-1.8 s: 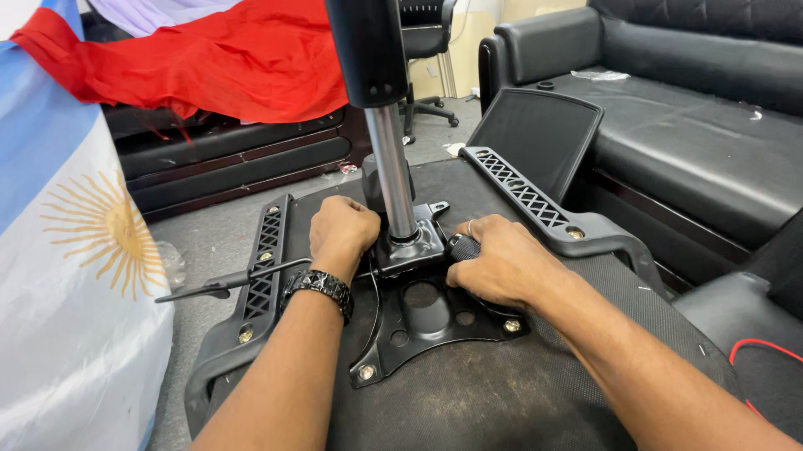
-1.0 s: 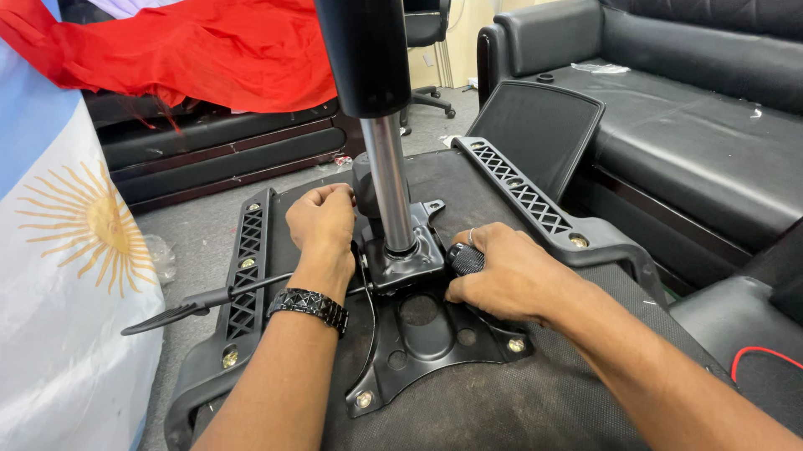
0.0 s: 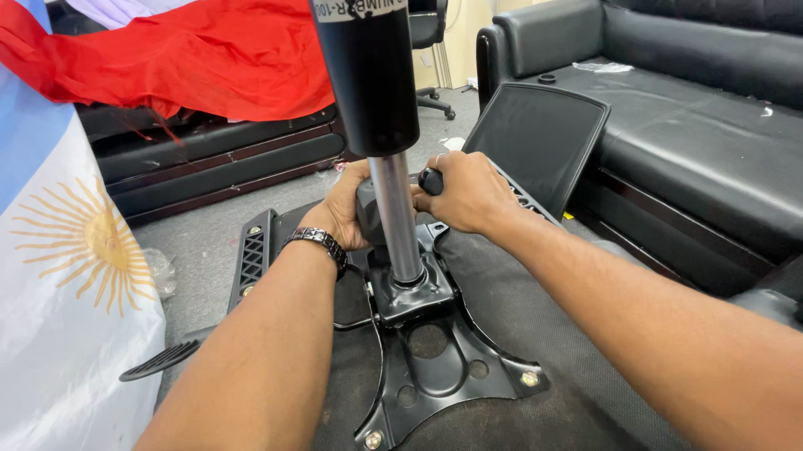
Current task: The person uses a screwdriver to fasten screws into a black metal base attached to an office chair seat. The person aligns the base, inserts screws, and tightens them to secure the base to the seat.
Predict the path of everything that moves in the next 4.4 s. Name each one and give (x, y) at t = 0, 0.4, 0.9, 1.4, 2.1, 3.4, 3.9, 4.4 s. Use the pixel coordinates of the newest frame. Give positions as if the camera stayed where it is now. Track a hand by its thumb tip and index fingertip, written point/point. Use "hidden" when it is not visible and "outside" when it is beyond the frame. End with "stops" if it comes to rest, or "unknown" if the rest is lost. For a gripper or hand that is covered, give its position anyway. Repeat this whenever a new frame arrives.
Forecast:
black-handled screwdriver: (434, 183) (440, 178) (441, 208) (487, 180) (514, 146) (502, 157) (487, 175) (466, 178)
left hand: (381, 155)/(416, 188) (380, 154)/(421, 192) (366, 164)/(377, 175) (340, 128)/(396, 122) (285, 91)/(346, 88) (453, 243)/(437, 189) (402, 160)/(409, 162) (423, 137)/(441, 162)
right hand: (410, 204)/(430, 171) (425, 202)/(445, 196) (438, 233)/(445, 220) (478, 204)/(501, 190) (496, 170)/(517, 167) (498, 178)/(516, 177) (482, 193)/(497, 188) (464, 197)/(472, 196)

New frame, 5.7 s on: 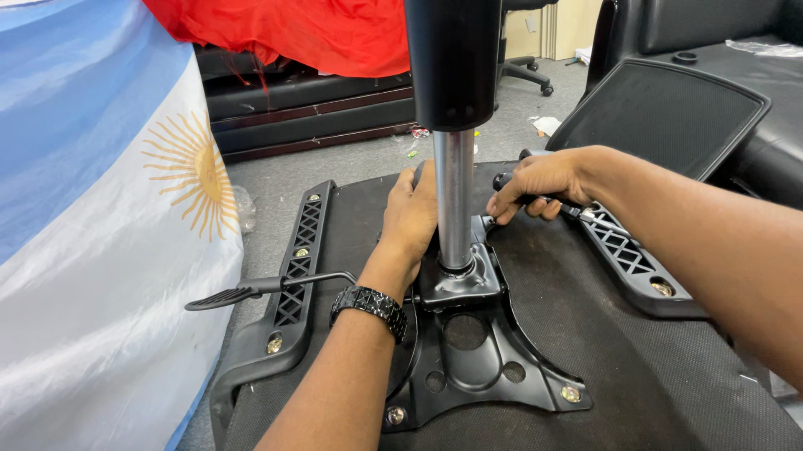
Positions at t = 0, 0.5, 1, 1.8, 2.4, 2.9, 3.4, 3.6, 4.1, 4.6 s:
black-handled screwdriver: (560, 205) (556, 199) (555, 207) (487, 204) (485, 204) (496, 204) (504, 204) (506, 208) (566, 229) (561, 122)
brass-colored screw: (489, 222) (490, 221) (488, 223) (472, 240) (472, 238) (477, 234) (483, 233) stops
left hand: (435, 159)/(426, 174) (432, 161)/(437, 183) (428, 165)/(428, 183) (415, 165)/(418, 211) (449, 225)/(442, 216) (438, 198)/(433, 211) (440, 169)/(465, 210) (448, 165)/(479, 221) (439, 156)/(481, 222) (429, 153)/(477, 219)
right hand: (498, 209)/(498, 215) (500, 215)/(493, 214) (492, 215)/(493, 215) (474, 231)/(477, 233) (475, 232)/(482, 235) (477, 230)/(489, 234) (487, 230)/(498, 236) (488, 232)/(500, 238) (518, 215)/(507, 212) (559, 73)/(570, 56)

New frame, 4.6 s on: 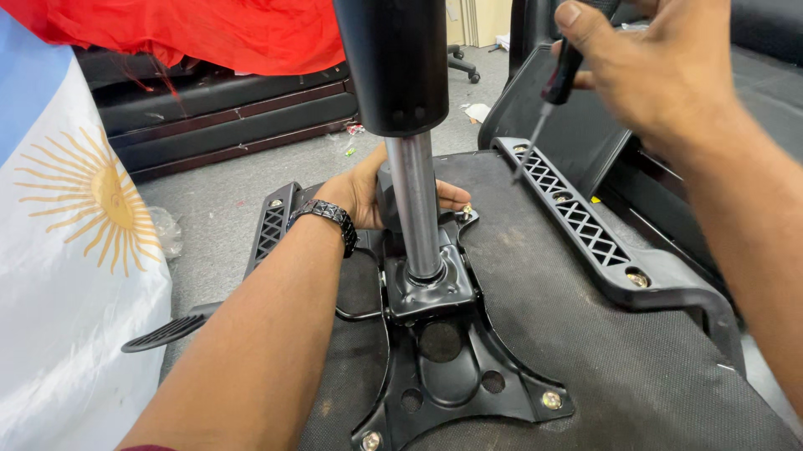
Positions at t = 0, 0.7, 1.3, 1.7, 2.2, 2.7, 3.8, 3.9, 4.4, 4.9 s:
black-handled screwdriver: (560, 83) (509, 119) (480, 118) stops
right hand: (562, 21)/(573, 1) (506, 75)/(547, 12) (473, 86)/(480, 13) (471, 83)/(487, 12) (472, 77)/(497, 17) (487, 76)/(515, 15) (481, 76)/(517, 15) (475, 80)/(516, 19) (472, 83)/(509, 24) (467, 86)/(505, 26)

